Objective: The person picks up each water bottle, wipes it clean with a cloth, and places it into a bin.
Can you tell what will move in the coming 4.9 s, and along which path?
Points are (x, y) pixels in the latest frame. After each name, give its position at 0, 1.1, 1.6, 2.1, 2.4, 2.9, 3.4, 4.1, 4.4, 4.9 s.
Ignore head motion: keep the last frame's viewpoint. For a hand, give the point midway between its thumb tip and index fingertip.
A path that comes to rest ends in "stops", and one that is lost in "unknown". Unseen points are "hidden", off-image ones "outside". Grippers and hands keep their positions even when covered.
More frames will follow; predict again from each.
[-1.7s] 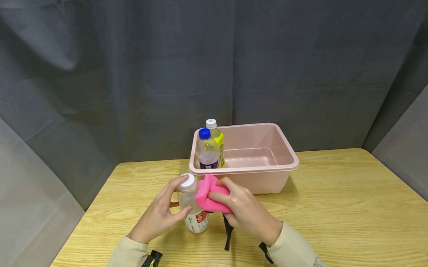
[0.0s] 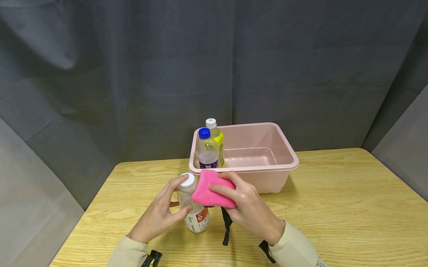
pink cloth with black trim: (214, 191) (215, 216) (214, 192) (213, 190) (210, 197) (214, 220) (214, 210) (212, 191) (212, 195) (214, 218)
right hand: (222, 192) (228, 218) (221, 192) (218, 193) (218, 202) (228, 223) (225, 211) (221, 192) (220, 199) (228, 221)

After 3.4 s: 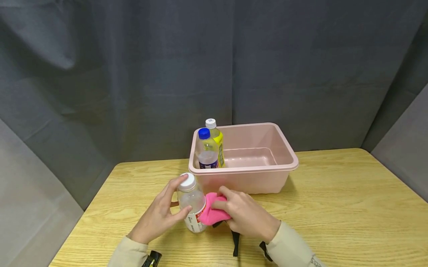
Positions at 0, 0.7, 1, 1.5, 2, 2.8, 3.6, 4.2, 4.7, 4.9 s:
pink cloth with black trim: (213, 210) (212, 191) (211, 195) (214, 218) (214, 213) (218, 191) (217, 185) (212, 197) (214, 221) (213, 218)
right hand: (225, 211) (220, 192) (220, 199) (228, 221) (228, 214) (227, 191) (223, 186) (218, 203) (229, 221) (228, 217)

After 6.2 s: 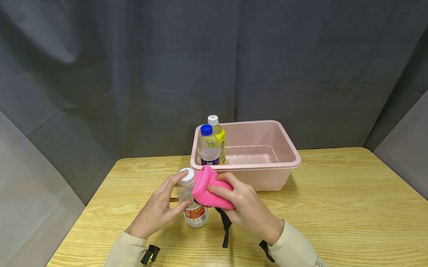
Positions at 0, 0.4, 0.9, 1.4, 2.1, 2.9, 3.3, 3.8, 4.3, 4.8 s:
pink cloth with black trim: (213, 189) (215, 202) (215, 212) (214, 192) (213, 187) (214, 216) (214, 210) (213, 185) (212, 187) (215, 205)
right hand: (218, 193) (222, 206) (227, 214) (222, 192) (221, 189) (227, 219) (225, 211) (220, 188) (219, 190) (224, 209)

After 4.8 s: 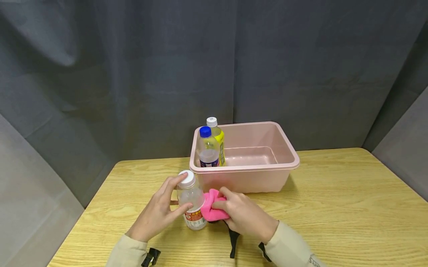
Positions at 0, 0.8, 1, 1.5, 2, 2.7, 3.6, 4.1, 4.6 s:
pink cloth with black trim: (214, 206) (213, 194) (213, 189) (219, 189) (245, 196) (255, 207) (267, 219) stops
right hand: (223, 211) (220, 195) (219, 192) (225, 191) (251, 196) (257, 203) (264, 194) (285, 164) (287, 157)

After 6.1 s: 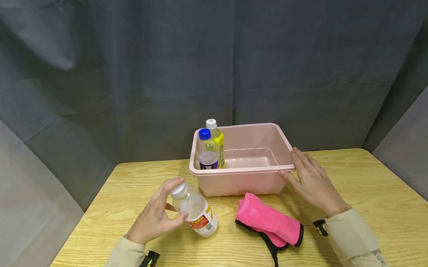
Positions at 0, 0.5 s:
clear bottle with white cap and red-and-white label: (195, 209) (202, 203)

